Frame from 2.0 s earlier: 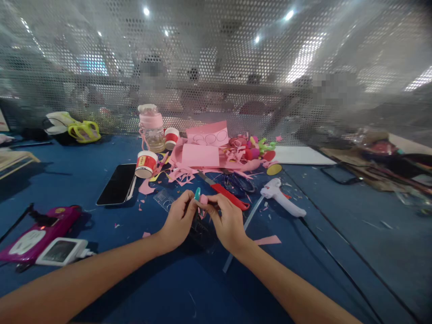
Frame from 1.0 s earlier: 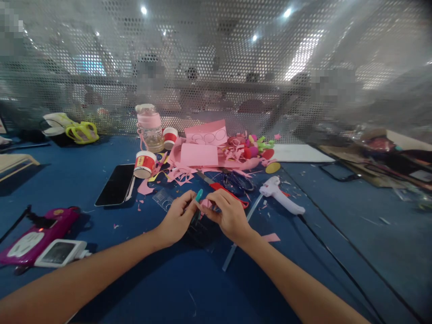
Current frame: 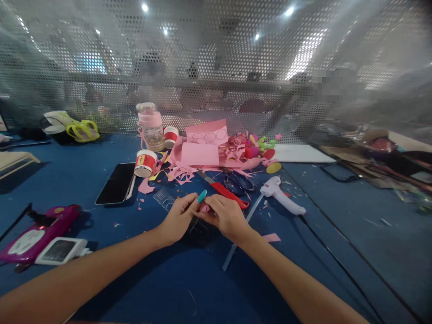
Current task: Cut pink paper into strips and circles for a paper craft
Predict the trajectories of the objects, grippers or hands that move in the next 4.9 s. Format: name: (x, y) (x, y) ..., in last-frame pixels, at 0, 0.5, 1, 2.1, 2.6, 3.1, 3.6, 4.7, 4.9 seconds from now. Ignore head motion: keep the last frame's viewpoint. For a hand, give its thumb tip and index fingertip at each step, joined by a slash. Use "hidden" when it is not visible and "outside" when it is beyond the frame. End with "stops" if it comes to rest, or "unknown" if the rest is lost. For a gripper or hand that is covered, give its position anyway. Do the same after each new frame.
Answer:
left hand: (203, 197)/(196, 211) (206, 201)/(200, 214) (202, 196)/(194, 209) (206, 200)/(195, 214) (207, 200)/(196, 214) (199, 198)/(194, 210) (200, 197)/(194, 210) (203, 197)/(205, 205) (203, 197)/(203, 207)
right hand: (197, 213)/(204, 211) (204, 206)/(206, 213) (196, 211)/(200, 202) (204, 205)/(209, 213) (206, 205)/(210, 215) (209, 194)/(208, 210) (203, 194)/(205, 211) stops

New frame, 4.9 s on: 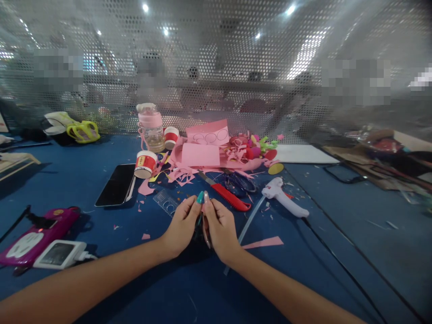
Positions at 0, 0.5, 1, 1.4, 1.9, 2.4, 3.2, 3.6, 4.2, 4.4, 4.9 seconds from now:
small pink paper piece: (203, 206) (207, 206) (210, 201) (209, 202) (207, 202) (192, 187) (193, 191) (190, 187) stops
dark blue-handled scissors: (237, 182) (237, 182) (237, 182) (237, 182) (237, 182) (235, 182) (236, 182) (227, 173) (234, 186) (226, 193) (222, 191)
left hand: (203, 199)/(203, 210) (197, 195)/(196, 207) (190, 192)/(190, 202) (191, 190)/(194, 202) (211, 208)/(212, 198) (198, 192)/(196, 182) (197, 194)/(197, 186) (195, 191)/(188, 184) (196, 190)/(185, 178) (194, 187)/(180, 179) (193, 188)/(181, 180)
right hand: (204, 198)/(207, 217) (210, 194)/(211, 214) (215, 191)/(212, 208) (212, 190)/(210, 208) (202, 192)/(210, 218) (236, 186)/(241, 178) (245, 189)/(244, 186) (235, 190)/(238, 183) (219, 194)/(233, 190) (220, 200)/(234, 200) (221, 202)/(232, 199)

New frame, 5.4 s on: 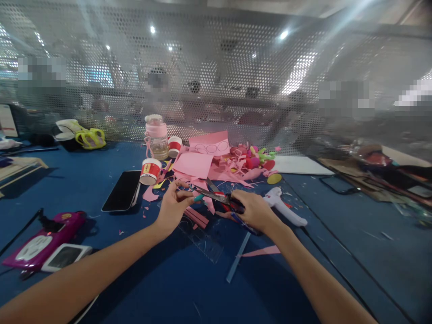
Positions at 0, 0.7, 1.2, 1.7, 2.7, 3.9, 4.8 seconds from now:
small pink paper piece: (194, 193) (195, 193) (196, 194) (197, 192) (199, 200) (204, 211) (206, 211)
dark blue-handled scissors: (225, 201) (225, 202) (226, 202) (229, 196) (240, 191) (245, 200) (245, 200)
left hand: (198, 196)/(187, 188) (199, 197)/(188, 188) (199, 197)/(188, 188) (201, 197)/(188, 188) (202, 196)/(202, 203) (199, 204)/(199, 216) (202, 204)/(205, 215)
right hand: (223, 209)/(233, 206) (222, 213)/(232, 208) (223, 213)/(234, 207) (228, 203)/(236, 203) (235, 187)/(243, 190) (209, 204)/(209, 215) (208, 204)/(212, 217)

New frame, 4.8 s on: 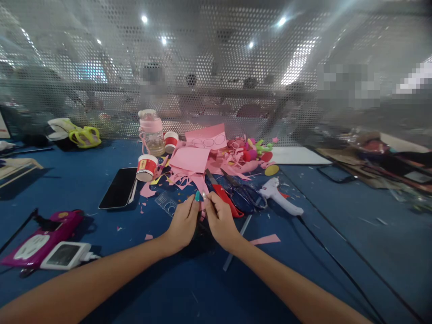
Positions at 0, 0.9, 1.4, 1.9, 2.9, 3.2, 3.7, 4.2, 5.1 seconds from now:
left hand: (198, 198)/(202, 208) (201, 207)/(201, 206) (201, 209)/(203, 206) (203, 209)/(202, 211) (202, 209)/(202, 208) (200, 208)/(198, 212) (197, 207)/(199, 216) (197, 205)/(201, 215) (198, 206)/(202, 216)
right hand: (204, 197)/(209, 210) (206, 201)/(209, 212) (206, 200)/(207, 210) (206, 200)/(209, 211) (201, 199)/(205, 212) (203, 196)/(207, 212) (206, 200)/(206, 216) (206, 201)/(203, 215) (206, 202)/(199, 216)

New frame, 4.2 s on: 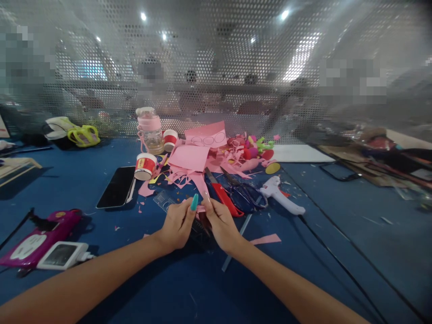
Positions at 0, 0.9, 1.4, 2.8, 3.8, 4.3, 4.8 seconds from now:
left hand: (195, 205)/(199, 214) (195, 205)/(200, 215) (195, 207)/(202, 215) (195, 205)/(197, 216) (198, 200)/(200, 210) (198, 202)/(201, 205) (196, 199)/(196, 210)

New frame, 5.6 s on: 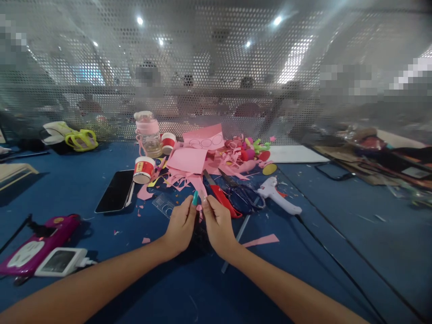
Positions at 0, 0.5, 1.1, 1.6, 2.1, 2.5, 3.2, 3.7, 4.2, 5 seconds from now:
left hand: (197, 201)/(200, 210) (197, 207)/(200, 211) (202, 207)/(209, 204) (203, 209)/(205, 193) (204, 212)/(205, 201) (196, 207)/(199, 201) (195, 206)/(197, 215) (196, 207)/(199, 216) (196, 204)/(197, 215) (202, 209)/(194, 217)
right hand: (203, 199)/(204, 215) (204, 202)/(202, 216) (207, 206)/(206, 216) (217, 191)/(210, 208) (200, 201)/(202, 215) (202, 201)/(197, 216) (198, 202)/(195, 207) (201, 203)/(192, 206) (199, 203)/(197, 214) (200, 201)/(204, 214)

